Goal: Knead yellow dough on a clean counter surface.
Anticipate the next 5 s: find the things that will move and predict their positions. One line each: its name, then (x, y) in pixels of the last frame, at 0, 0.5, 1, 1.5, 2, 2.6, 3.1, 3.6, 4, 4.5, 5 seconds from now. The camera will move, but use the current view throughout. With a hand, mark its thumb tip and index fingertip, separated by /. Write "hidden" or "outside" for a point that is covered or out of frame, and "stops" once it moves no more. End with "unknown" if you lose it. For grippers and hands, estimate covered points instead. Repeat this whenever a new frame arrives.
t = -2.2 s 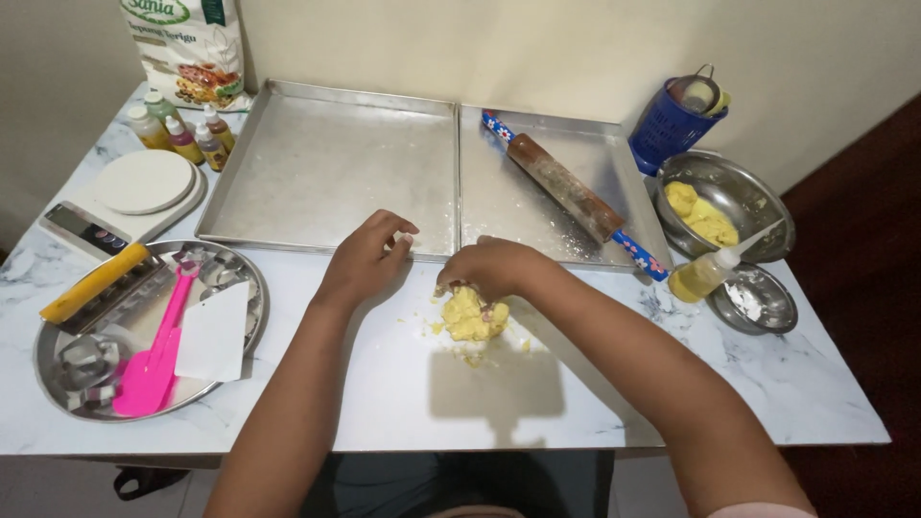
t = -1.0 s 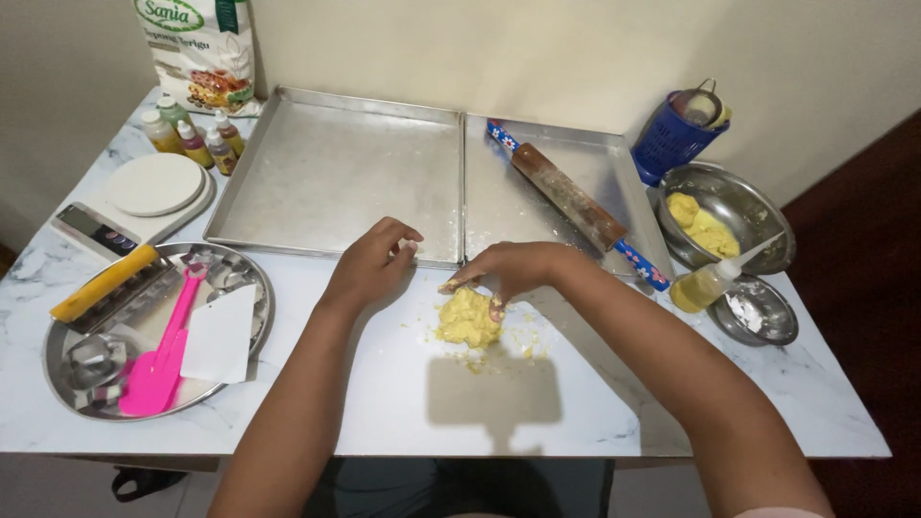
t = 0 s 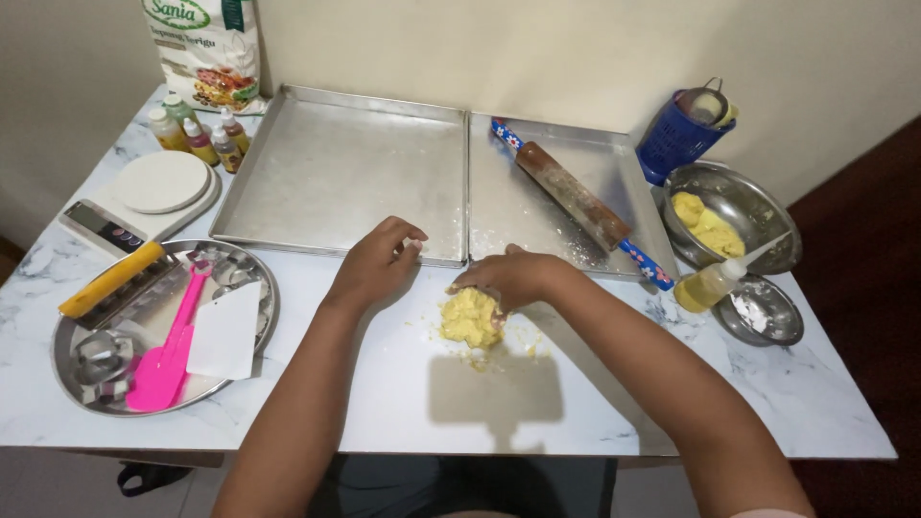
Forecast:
lump of yellow dough: (471, 318) (465, 319) (462, 319) (467, 321) (469, 326) (461, 324) (459, 330) (477, 327) (516, 322) (528, 330) (527, 331)
right hand: (499, 329)/(450, 290) (494, 328)/(455, 296) (492, 317)/(453, 293) (490, 311)/(460, 297) (492, 304)/(466, 299) (493, 313)/(461, 305) (453, 360)/(425, 318) (483, 347)/(469, 329) (537, 334)/(513, 307) (524, 305)/(509, 275) (549, 347)/(504, 295)

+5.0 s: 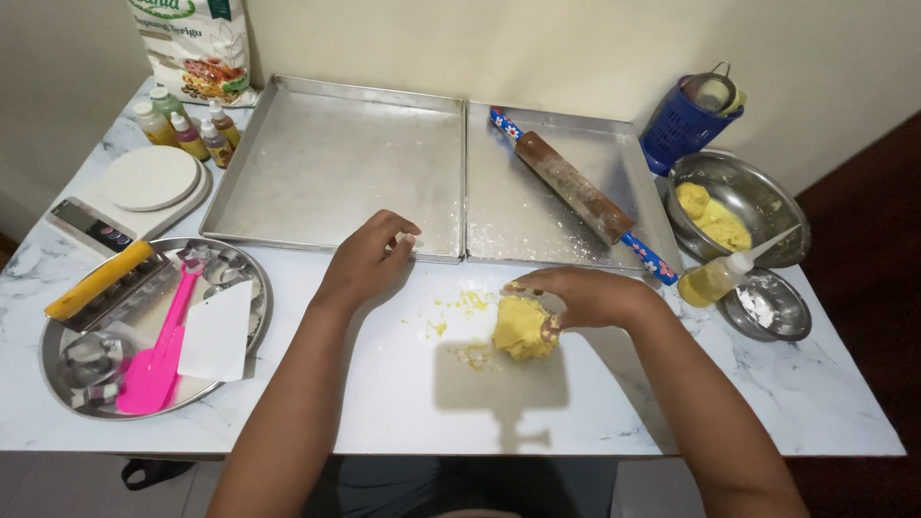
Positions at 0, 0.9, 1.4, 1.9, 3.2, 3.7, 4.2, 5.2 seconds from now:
lump of yellow dough: (524, 327) (508, 325) (512, 310) (512, 310) hidden (503, 322) (505, 321) (514, 360)
right hand: (547, 343)/(501, 290) (527, 317)/(481, 299) (450, 347)/(425, 338) (433, 324)/(419, 324) (479, 324)/(456, 338) (526, 352)/(503, 335) (500, 333)/(509, 291) (520, 385)/(508, 343)

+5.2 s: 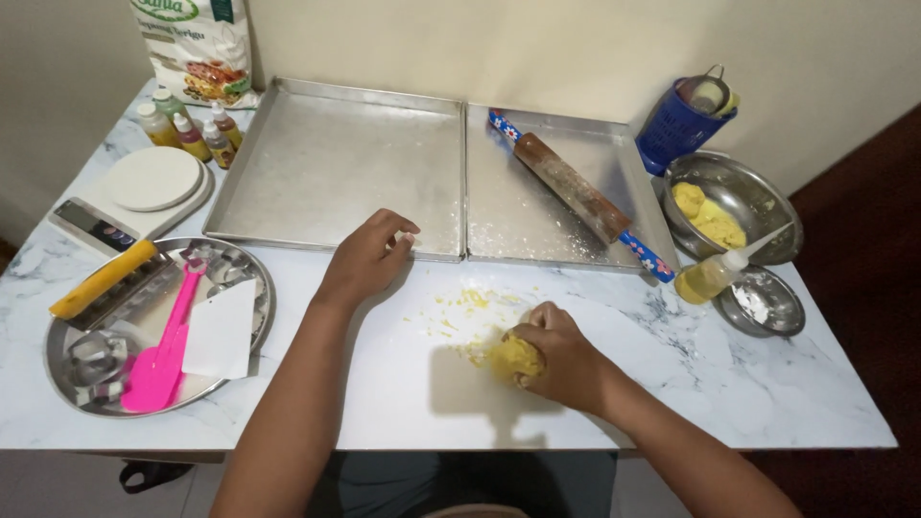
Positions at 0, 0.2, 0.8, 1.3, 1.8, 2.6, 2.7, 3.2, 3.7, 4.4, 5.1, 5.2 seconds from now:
lump of yellow dough: (517, 358) (525, 353) (472, 282) (485, 292) (476, 302) (480, 305) (479, 305) (491, 325) (517, 339) (500, 345) stops
right hand: (522, 384)/(510, 342) (527, 372)/(512, 338) (487, 284)/(477, 259) (502, 303)/(476, 264) (475, 323)/(483, 305) (485, 323)/(466, 275) (487, 324)/(465, 273) (506, 338)/(490, 291) (545, 345)/(516, 315) (506, 328)/(484, 305) (490, 316)/(478, 310) (524, 306)/(490, 295)

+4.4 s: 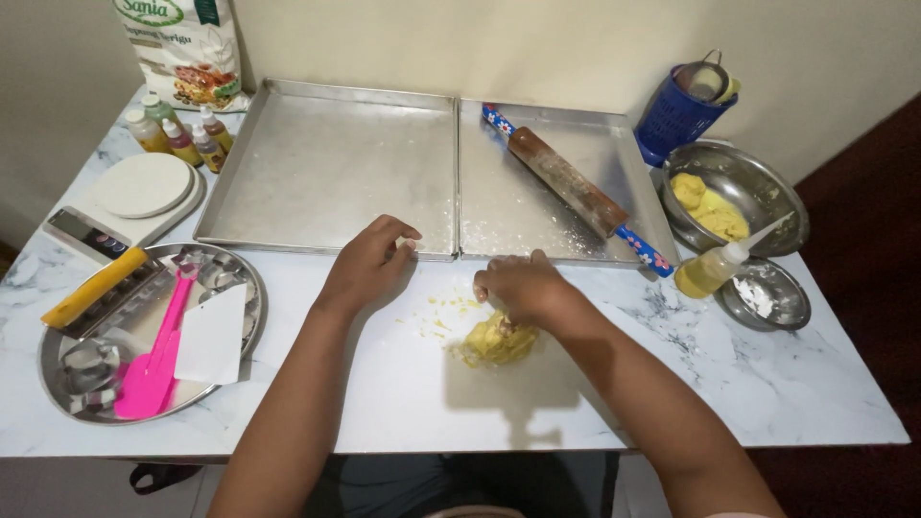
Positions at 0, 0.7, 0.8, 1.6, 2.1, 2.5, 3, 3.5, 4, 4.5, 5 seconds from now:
lump of yellow dough: (497, 340) (497, 340) (497, 340) (498, 337) (554, 320) (549, 324) (534, 320) (522, 317) (526, 317) (519, 318) (513, 308)
right hand: (506, 323)/(483, 300) (489, 312)/(477, 305) (523, 300)/(488, 290) (503, 365)/(489, 349) (581, 328)/(562, 303) (573, 326)/(522, 290) (550, 318)/(507, 291) (534, 315)/(496, 284) (541, 333)/(511, 286) (522, 320)/(504, 272) (512, 292)/(491, 264)

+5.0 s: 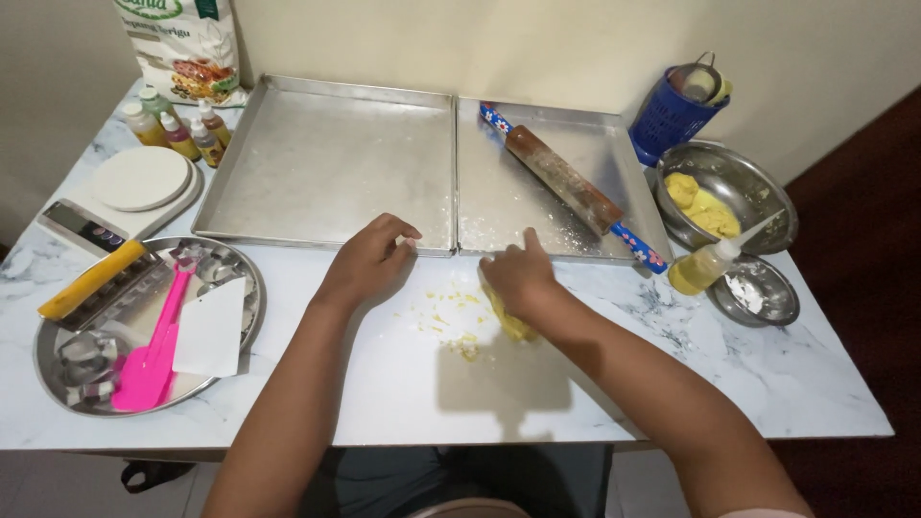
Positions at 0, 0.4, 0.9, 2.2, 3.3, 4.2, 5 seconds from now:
lump of yellow dough: (509, 308) (514, 307) (515, 311) (524, 329) (466, 286) stops
left hand: (413, 241)/(415, 239) (413, 244)/(413, 242) (412, 244)/(413, 243) (413, 243)/(414, 239) (411, 241)/(413, 238) (435, 256)/(440, 245) (464, 264)/(461, 257)
right hand: (508, 292)/(487, 264) (523, 325)/(513, 268) (527, 346)/(508, 283) (529, 361)/(533, 299) (489, 302)/(477, 281) (637, 293)/(629, 270) (733, 294)/(722, 274)

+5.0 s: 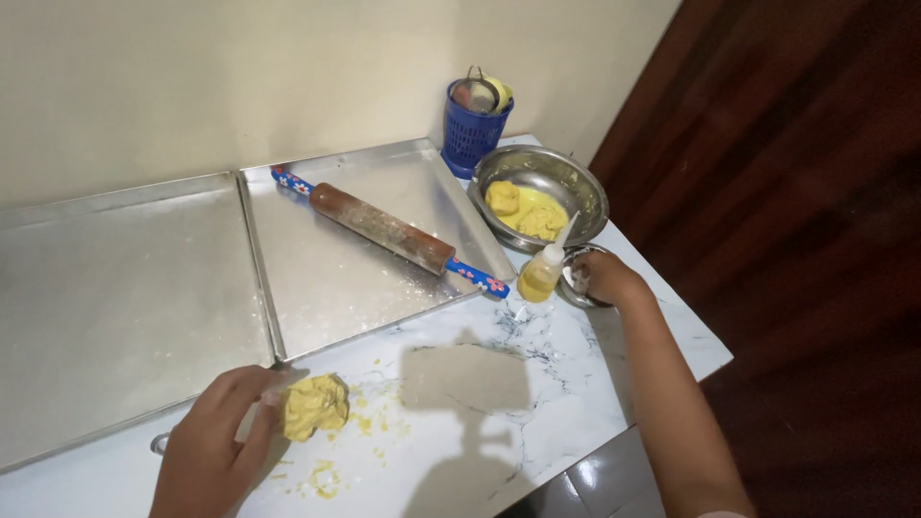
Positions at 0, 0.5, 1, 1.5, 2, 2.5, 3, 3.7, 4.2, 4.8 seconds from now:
left hand: (276, 396)/(278, 382) (280, 388)/(279, 383) (281, 391)/(279, 377) (270, 397)/(275, 382) (248, 389)/(258, 371) (173, 391)/(186, 370) (162, 395)/(171, 374) (155, 390)/(169, 370) (161, 392)/(175, 369) (171, 395)/(184, 374)
right hand: (588, 287)/(574, 270) (585, 284)/(571, 274) (584, 286)/(573, 271) (583, 286)/(574, 282) (601, 280)/(594, 263) (347, 424)/(319, 416) (284, 449)/(240, 458) outside/(321, 471) outside/(263, 495) (294, 474)/(295, 445)

